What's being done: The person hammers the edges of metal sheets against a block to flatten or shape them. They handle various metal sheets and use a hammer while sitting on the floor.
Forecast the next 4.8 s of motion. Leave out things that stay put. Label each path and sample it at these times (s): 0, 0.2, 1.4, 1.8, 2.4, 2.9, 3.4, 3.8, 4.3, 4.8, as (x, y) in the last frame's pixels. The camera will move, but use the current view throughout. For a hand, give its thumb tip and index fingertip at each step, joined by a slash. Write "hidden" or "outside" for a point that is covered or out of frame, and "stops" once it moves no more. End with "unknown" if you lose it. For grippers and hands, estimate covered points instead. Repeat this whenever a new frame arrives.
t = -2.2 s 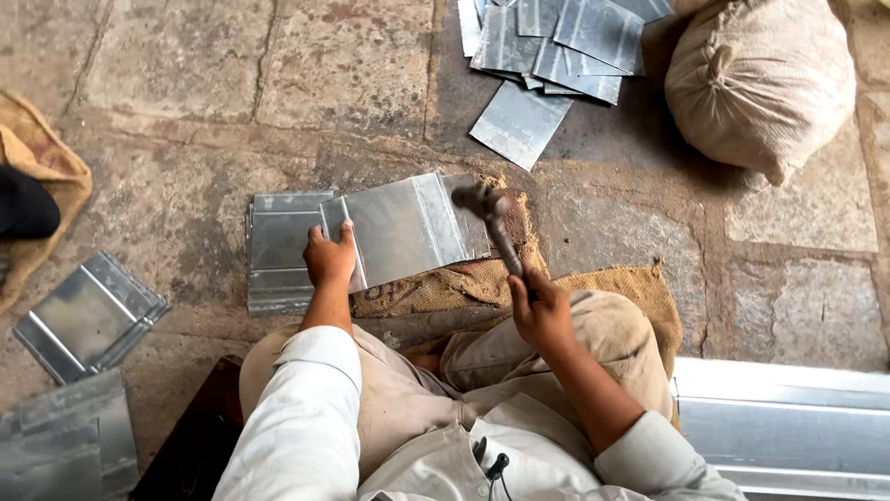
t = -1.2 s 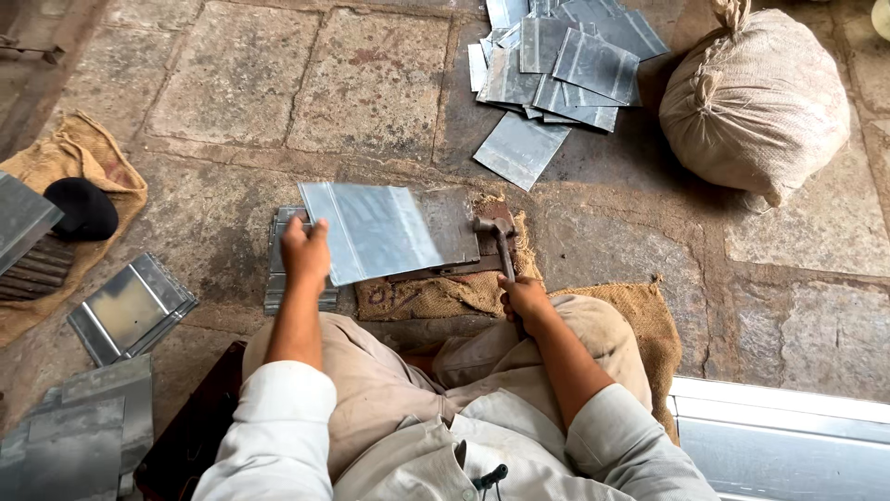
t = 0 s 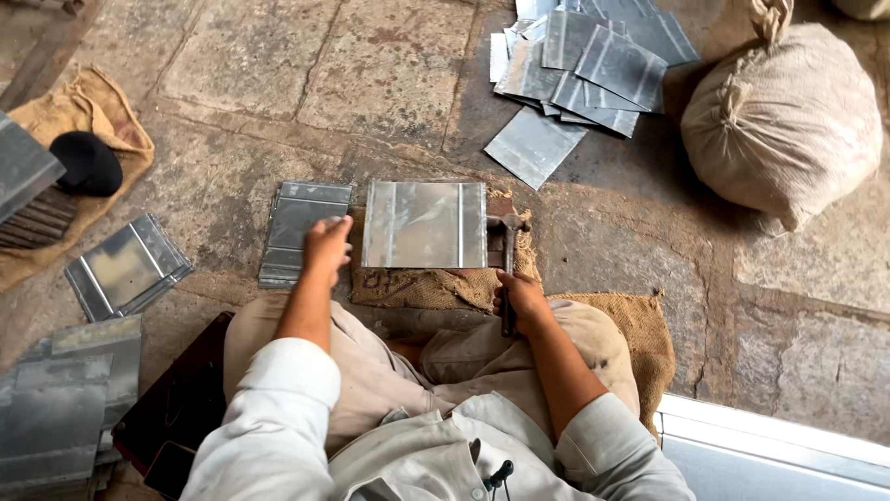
hammer: (509, 257) (508, 258) (512, 262) (523, 230) (495, 255) (493, 250) (479, 265) (481, 259) (488, 262) (524, 251)
ribbed galvanized metal sheet: (426, 224) (427, 223) (408, 220) (404, 221) (405, 222) (409, 224) (405, 224) (403, 221) (400, 224) (410, 227)
left hand: (349, 221)/(344, 224) (379, 226)/(365, 226) (365, 224)/(347, 227) (368, 227)/(338, 227) (367, 228)/(340, 231) (369, 228)/(341, 231) (369, 227)/(340, 231) (368, 225)/(342, 227) (365, 225)/(338, 229) (373, 227)/(346, 228)
right hand: (500, 271)/(501, 273) (499, 273)/(500, 278) (498, 278)/(504, 286) (507, 257)/(522, 263) (478, 278)/(491, 282) (477, 271)/(493, 259) (478, 287)/(487, 278) (485, 289)/(495, 288) (483, 287)/(503, 290) (505, 274)/(515, 277)

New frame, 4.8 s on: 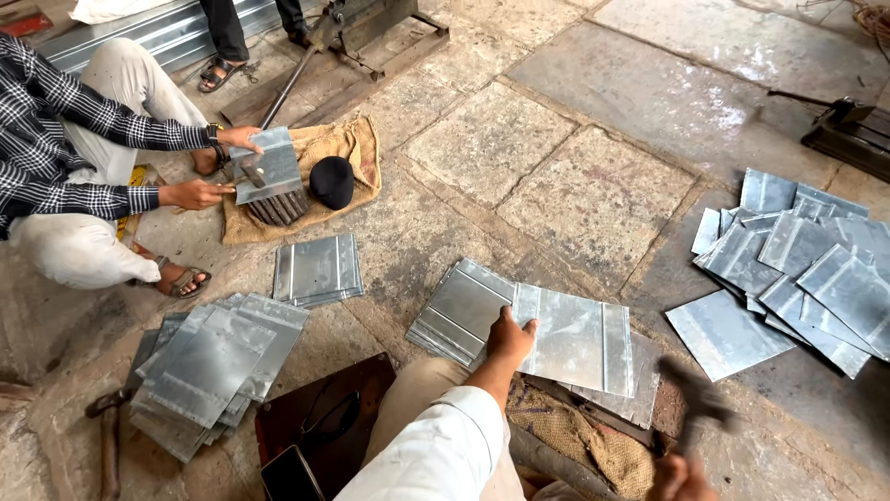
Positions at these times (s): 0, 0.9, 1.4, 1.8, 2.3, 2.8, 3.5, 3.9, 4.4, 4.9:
hammer: (688, 429) (757, 489) outside (646, 422) (698, 451) outside outside (703, 393) (626, 423) outside
right hand: (657, 442)/(663, 450) (694, 480)/(691, 466) (794, 500)/(801, 477) (633, 469)/(636, 480) (644, 453)/(646, 456) outside/(788, 495) outside/(763, 486) (685, 435)/(679, 449) (623, 458)/(626, 476) (721, 494)/(710, 478)

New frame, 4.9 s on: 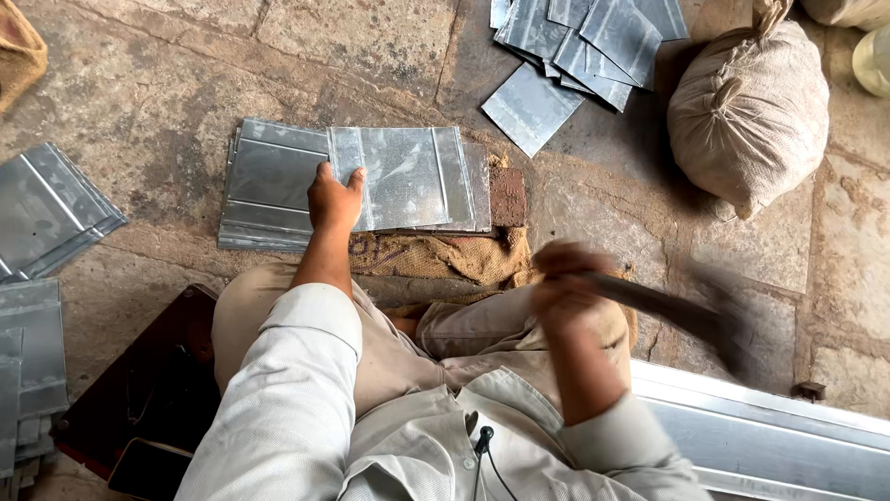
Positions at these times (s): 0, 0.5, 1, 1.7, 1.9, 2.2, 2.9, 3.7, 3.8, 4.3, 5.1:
hammer: (661, 303) (765, 260) (523, 181) (488, 199) (757, 299) (480, 218) (466, 225) (504, 179) (593, 148) (479, 207) (485, 190)
right hand: (568, 277)/(556, 265) (633, 258)/(611, 237) (529, 233)/(522, 248) (504, 244)/(506, 254) (623, 277)/(606, 261) (494, 252)/(495, 264) (484, 254)/(488, 267) (508, 232)/(505, 252) (556, 217)/(540, 230) (490, 245)/(490, 258) (489, 223)/(489, 238)

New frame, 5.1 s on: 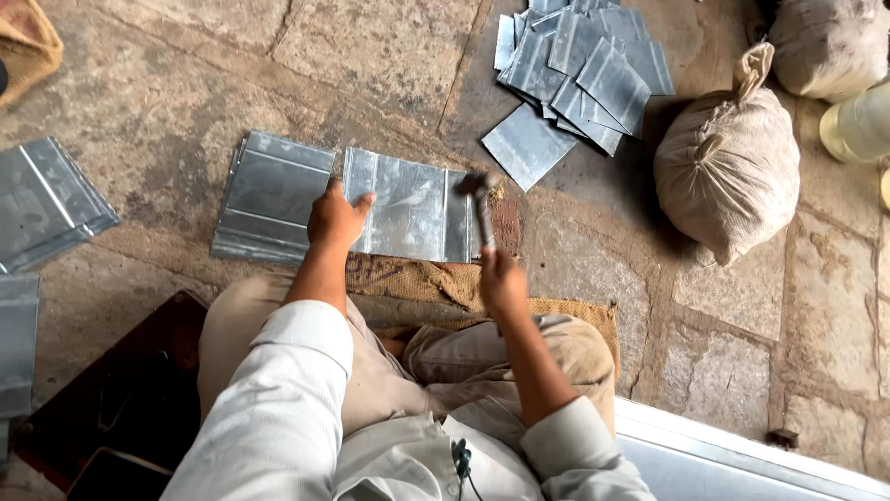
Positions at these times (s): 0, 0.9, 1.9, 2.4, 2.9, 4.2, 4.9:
hammer: (484, 220) (690, 136) (550, 234) (752, 216) (553, 149) (492, 179) (502, 166)
left hand: (373, 195)/(337, 181) (374, 194)/(339, 184) (376, 197)/(342, 189) (372, 199)/(339, 194) (371, 200)/(336, 189) (367, 196)/(333, 158) (366, 193)/(332, 156)
right hand: (486, 251)/(485, 266) (616, 212)/(593, 215) (531, 244)/(513, 246) (648, 244)/(620, 215) (545, 201)/(532, 217) (504, 218)/(493, 229) (508, 210)/(499, 213)

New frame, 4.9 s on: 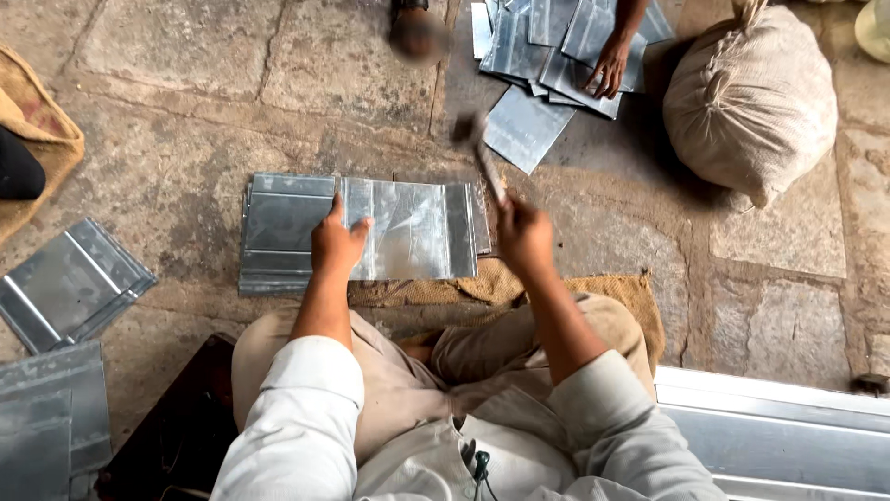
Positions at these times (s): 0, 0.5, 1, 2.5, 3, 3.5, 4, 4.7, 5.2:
hammer: (489, 167) (480, 207) (619, 129) (521, 179) (498, 207) (492, 218) (484, 215) (507, 198) (507, 207)
ribbed galvanized metal sheet: (407, 230) (410, 232) (409, 235) (399, 237) (398, 234) (395, 228) (393, 225) stops
left hand: (371, 224)/(335, 197) (374, 223)/(338, 196) (373, 223)/(337, 195) (357, 220)/(341, 205) (355, 216)/(338, 199) (352, 213)/(341, 198) (352, 212)/(341, 198) (345, 213)/(334, 200) (343, 209)/(335, 197)
right hand: (505, 208)/(499, 213) (493, 231)/(491, 239) (573, 194)/(557, 185) (530, 220)/(530, 221) (509, 235)/(508, 235) (504, 245)/(510, 238) (494, 239)/(497, 237) (516, 246)/(517, 234) (515, 245)/(515, 232)

